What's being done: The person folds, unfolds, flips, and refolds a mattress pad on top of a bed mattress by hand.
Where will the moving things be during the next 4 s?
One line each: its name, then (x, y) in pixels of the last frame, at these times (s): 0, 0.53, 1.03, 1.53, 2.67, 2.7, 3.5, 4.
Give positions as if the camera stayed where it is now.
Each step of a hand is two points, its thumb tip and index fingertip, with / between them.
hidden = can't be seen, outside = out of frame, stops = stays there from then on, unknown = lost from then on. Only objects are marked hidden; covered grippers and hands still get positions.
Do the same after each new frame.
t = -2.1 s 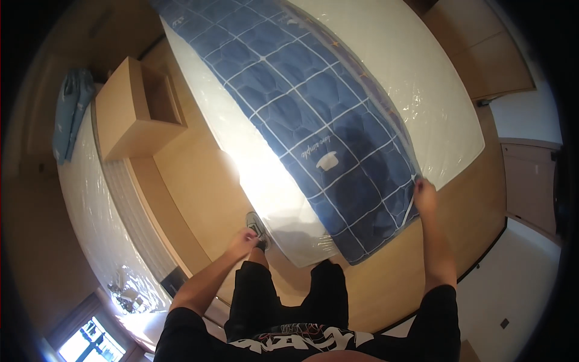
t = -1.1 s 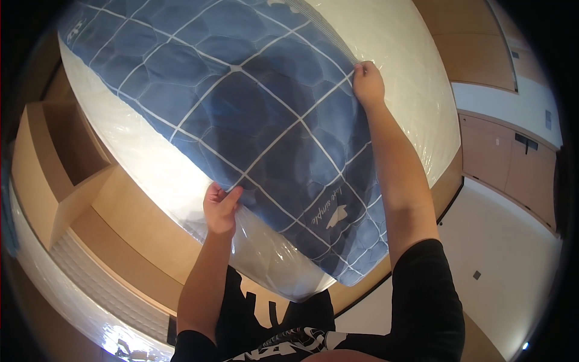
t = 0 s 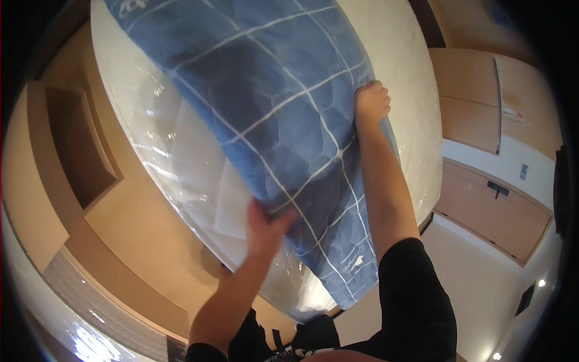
blue checked mattress pad: (280, 109) (255, 73) (240, 62) (183, 80) outside outside outside outside
left hand: (292, 215)/(274, 195) (237, 114)/(215, 72) (228, 126)/(201, 96) (240, 131)/(211, 98) (156, 4)/outside (157, 3)/outside unknown
right hand: (367, 85)/(374, 87) (348, 90)/(364, 90) (340, 103)/(355, 99) (341, 109)/(356, 105) outside outside outside (143, 99)/(192, 64)

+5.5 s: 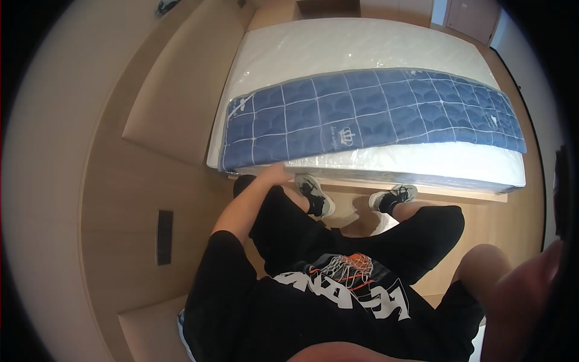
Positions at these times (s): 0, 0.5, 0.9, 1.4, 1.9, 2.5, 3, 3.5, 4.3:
blue checked mattress pad: (366, 113) (356, 116) (353, 114) (357, 115) (366, 113) (353, 113) (359, 115) (344, 112) (378, 113)
left hand: (293, 176)/(284, 171) (270, 155)/(269, 162) (263, 156)/(262, 159) (266, 156)/(266, 158) (249, 159)/(253, 159) (226, 156)/(225, 164) (224, 171)/(227, 175) (225, 154)/(219, 156) (308, 171)/(304, 153)

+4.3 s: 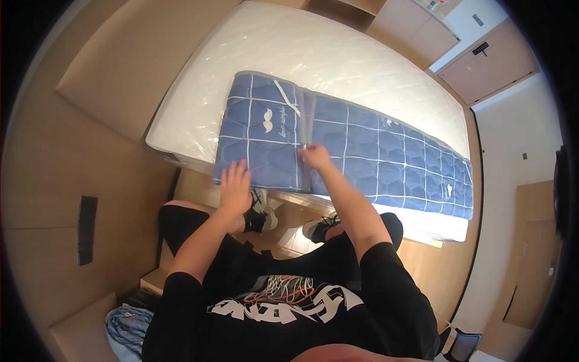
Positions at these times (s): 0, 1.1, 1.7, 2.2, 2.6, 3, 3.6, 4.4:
blue checked mattress pad: (344, 149) (330, 141) (321, 144) (322, 144) (323, 138) (320, 145) (332, 146) (329, 142)
left hand: (248, 193)/(249, 173) (224, 185)/(227, 167) (234, 180)/(233, 179) (252, 177)/(251, 174) (250, 180)/(244, 176) (238, 181)/(225, 183) (227, 169)/(221, 167) (228, 171)/(223, 168)
right hand: (297, 153)/(303, 153) (306, 110)/(307, 114) (307, 96)/(308, 99) (306, 99)/(314, 98) (286, 116)/(300, 101) (267, 159)/(274, 138) (304, 111)/(311, 116) (279, 172)/(295, 147)

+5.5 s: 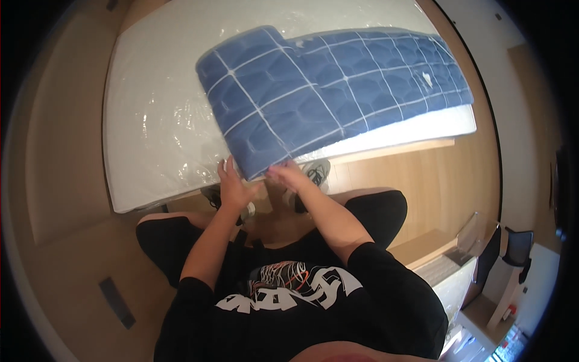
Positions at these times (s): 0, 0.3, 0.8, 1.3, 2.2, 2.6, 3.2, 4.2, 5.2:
blue checked mattress pad: (326, 91) (324, 90) (326, 87) (304, 86) (271, 101) (278, 95) (269, 110) (237, 121) (235, 123)
left hand: (260, 184)/(230, 158) (255, 173)/(246, 144) (228, 160)/(222, 134) (248, 159)/(241, 137) (215, 176)/(207, 184) (209, 149)/(187, 139) (235, 159)/(213, 148) (196, 196)/(186, 178) (185, 197)/(180, 193)
right hand: (272, 164)/(271, 160) (323, 130)/(333, 126) (314, 132)/(327, 123) (302, 98)/(314, 84) (343, 132)/(349, 143) (382, 110)/(381, 113) (321, 106)/(330, 107) (201, 100)/(210, 99) (193, 105)/(202, 96)

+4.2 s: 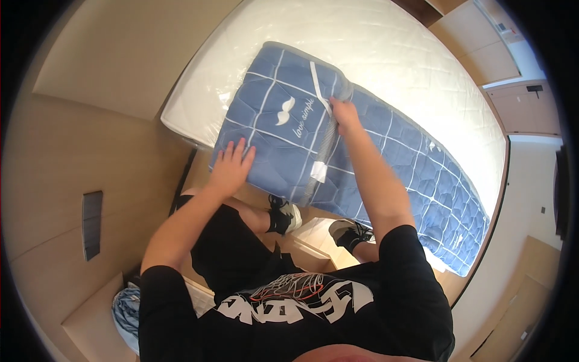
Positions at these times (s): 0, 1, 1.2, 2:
left hand: (240, 169)/(250, 146) (224, 157)/(217, 145) (225, 157)/(218, 145) (218, 161)/(217, 142)
right hand: (329, 97)/(331, 102) (317, 91)/(325, 91) (322, 75)/(336, 74) (282, 151)/(304, 130)

